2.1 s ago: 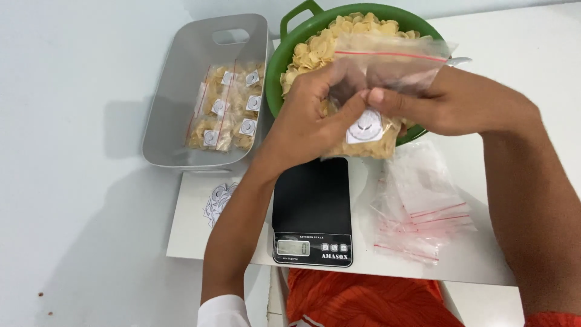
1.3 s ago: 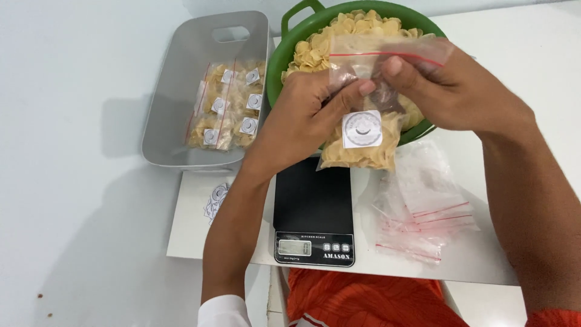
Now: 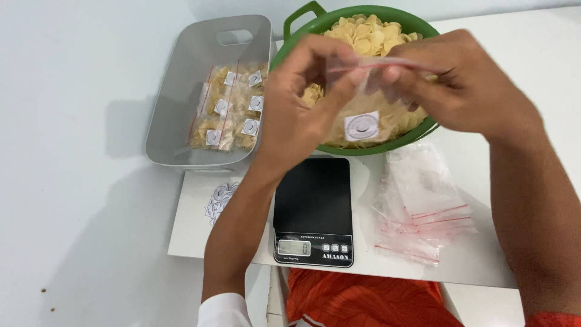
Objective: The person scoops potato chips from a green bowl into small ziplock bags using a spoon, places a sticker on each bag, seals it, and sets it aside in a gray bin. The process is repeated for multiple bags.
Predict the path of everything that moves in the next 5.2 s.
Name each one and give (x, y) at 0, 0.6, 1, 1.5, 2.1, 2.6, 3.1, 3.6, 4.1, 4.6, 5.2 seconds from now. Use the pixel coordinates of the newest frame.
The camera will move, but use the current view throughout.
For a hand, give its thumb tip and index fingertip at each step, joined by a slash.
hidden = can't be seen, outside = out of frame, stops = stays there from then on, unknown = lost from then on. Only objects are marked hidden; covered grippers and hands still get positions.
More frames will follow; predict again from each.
ziplock bag of chips with sticker: (370, 104) (371, 102) (371, 106) (389, 63) (378, 54) (379, 65) (381, 85) (380, 89) (360, 117) (360, 39) (360, 46)
left hand: (362, 75)/(353, 62) (332, 59)/(332, 58) (349, 73)/(361, 67) (381, 120)/(369, 75) (341, 65)/(354, 41) (359, 72)/(358, 39) (368, 86)/(348, 81) (364, 67)/(349, 36) (372, 106)/(374, 64) (363, 68)/(363, 41) (365, 73)/(353, 42)
right hand: (385, 73)/(379, 90) (392, 70)/(380, 89) (386, 72)/(371, 84) (440, 5)/(413, 29) (390, 39)/(389, 48) (374, 62)/(398, 62) (392, 59)/(381, 37) (385, 46)/(389, 33) (365, 104)/(345, 66) (383, 36)/(385, 6) (368, 56)/(393, 66)

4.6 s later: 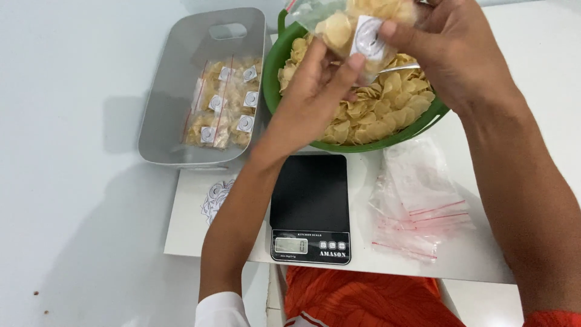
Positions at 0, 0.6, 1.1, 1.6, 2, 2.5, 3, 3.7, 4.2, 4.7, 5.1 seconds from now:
ziplock bag of chips with sticker: (356, 32) (356, 39) (359, 46) (361, 45) (363, 35) (365, 37) (361, 48) (356, 45) (353, 43) (352, 47) (347, 46)
left hand: (359, 62)/(359, 34) (360, 67)/(348, 35) (367, 70)/(362, 45) (345, 62)/(349, 37) (352, 54)/(330, 21) (338, 49)/(341, 36) (325, 45)/(330, 46) (325, 42)/(306, 6) (331, 51)/(326, 24) (341, 61)/(339, 34) (337, 54)/(338, 38)
right hand: (379, 29)/outside (364, 49)/(390, 59) (375, 20)/(390, 49) (363, 53)/(355, 31) (390, 5)/(395, 34) (379, 17)/(380, 33) (398, 5)/(391, 16) (389, 10)/(388, 24) (375, 26)/(367, 33) (393, 10)/(373, 33) (400, 2)/(380, 22)

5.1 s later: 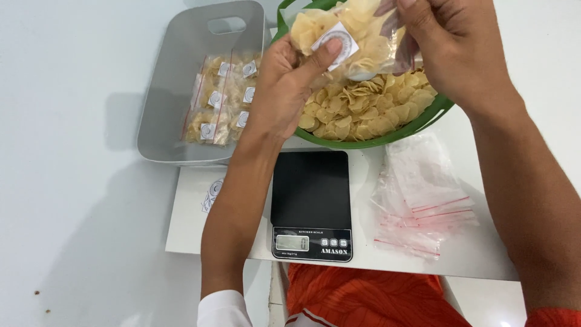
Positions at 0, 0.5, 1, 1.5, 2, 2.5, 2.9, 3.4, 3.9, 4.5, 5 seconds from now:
ziplock bag of chips with sticker: (350, 38) (355, 38) (211, 3) (215, 88) (241, 103) (202, 112) (205, 146) stops
left hand: (339, 47)/(340, 31) (333, 42)/(342, 31) (202, 7)/(189, 4) (194, 83)/(187, 79) (250, 107)/(254, 84) (147, 119)/(153, 132) (213, 127)/(219, 120) (207, 142)/(215, 141) (208, 114)/(217, 106) (203, 86)/(210, 85) (224, 89)/(235, 64)
right hand: outside/(384, 13) outside/(392, 28) outside/(412, 15) (406, 4)/(400, 12) (401, 5)/(402, 16) (401, 4)/(402, 18) (401, 7)/(402, 19) (407, 7)/(404, 19) (409, 4)/(409, 17) outside/(422, 6) outside/(422, 6)

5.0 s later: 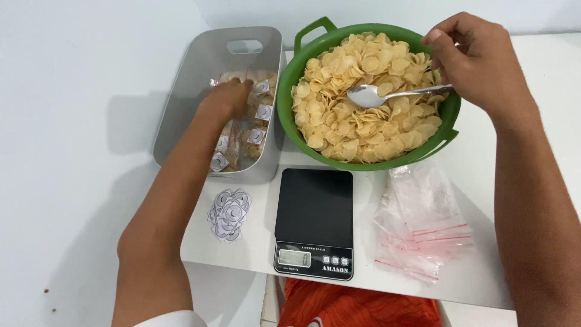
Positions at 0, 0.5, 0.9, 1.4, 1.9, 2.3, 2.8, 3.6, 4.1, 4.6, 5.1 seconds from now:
clear ziplock bag with red strip: (425, 205) (425, 205) (425, 205) (425, 205) (425, 205) (425, 205) (425, 205) (425, 205) (423, 205) (434, 193) (366, 120)
left hand: (238, 105)/(250, 83) (238, 97)/(244, 93) (246, 96)/(256, 99) (213, 117)/(214, 123) (206, 114)/(207, 115) (229, 126)/(245, 132) (204, 147)/(201, 143) (236, 117)/(228, 133) (380, 215)/(392, 219) (400, 202)/(404, 197) (351, 112)/(347, 117)
right hand: (434, 35)/(430, 46) (432, 37)/(427, 49) (430, 38)/(424, 48) (427, 39)/(424, 49) (426, 39)/(422, 50) (427, 42)/(425, 51) (426, 42)/(423, 54) (425, 42)/(424, 59) (424, 42)/(423, 54) (459, 27)/(448, 33) (393, 114)/(382, 107)

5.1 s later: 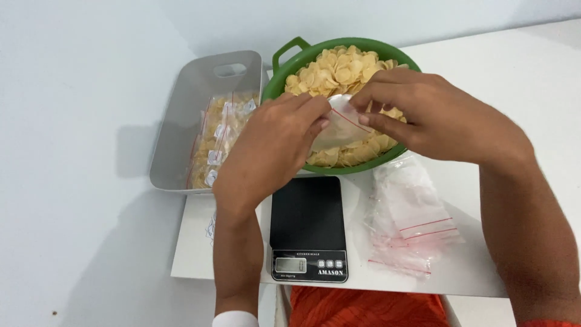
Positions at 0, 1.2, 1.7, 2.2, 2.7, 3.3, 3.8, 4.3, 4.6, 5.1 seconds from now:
clear ziplock bag with red strip: (340, 127) (335, 82) (323, 72) (338, 91) (298, 81) (304, 90) (307, 96) (314, 98) (323, 106) (327, 103)
metal spoon: (350, 101) (350, 101) (350, 101) (350, 101) (373, 100) (367, 93) (369, 129) (364, 94) (380, 83) (359, 85)
left hand: (323, 122)/(320, 126) (325, 90)/(320, 104) (351, 106)/(341, 104) (344, 101)/(338, 68) (326, 90)/(283, 41) (326, 99)/(301, 54) (327, 105)/(305, 72) (333, 112)/(308, 87) (328, 116)/(314, 103) (340, 116)/(322, 91)
right hand: (364, 120)/(354, 114) (377, 73)/(354, 83) (358, 90)/(340, 56) (346, 95)/(347, 104) (401, 101)/(398, 87) (406, 91)/(390, 92) (390, 119)/(400, 122) (380, 90)/(392, 85) (400, 77)/(415, 71) (375, 77)/(389, 71)

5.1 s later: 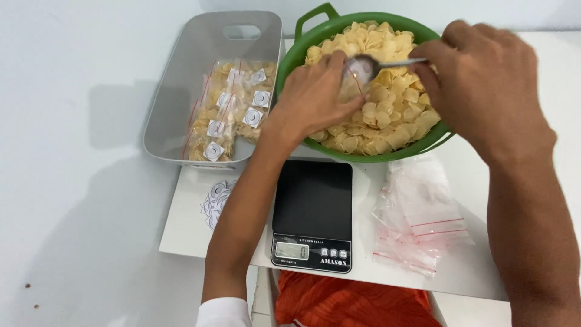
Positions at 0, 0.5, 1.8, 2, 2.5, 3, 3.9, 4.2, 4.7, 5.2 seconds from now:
clear ziplock bag with red strip: (350, 82) (329, 57) (360, 80) (355, 73) (342, 53) (344, 59) (355, 81) (355, 74) (338, 53) (344, 52)
metal spoon: (398, 64) (396, 98) (405, 66) (403, 57) (410, 95) (399, 83) (401, 67) (410, 53) (427, 59) (404, 103)
left hand: (362, 98)/(345, 68) (352, 64)/(328, 47) (369, 95)/(355, 67) (375, 86)/(354, 58) (362, 61)/(346, 34) (367, 67)/(347, 36) (369, 96)/(353, 67) (371, 83)/(354, 50) (340, 28)/(349, 15) (364, 51)/(350, 43)
right hand: (410, 59)/(425, 54) (428, 91)/(421, 95) (421, 68)/(430, 56) (426, 51)/(436, 50) (440, 81)/(447, 85) (413, 80)/(419, 76) (425, 66)/(434, 58) (441, 51)/(451, 42) (460, 52)/(470, 61) (432, 91)/(441, 91)

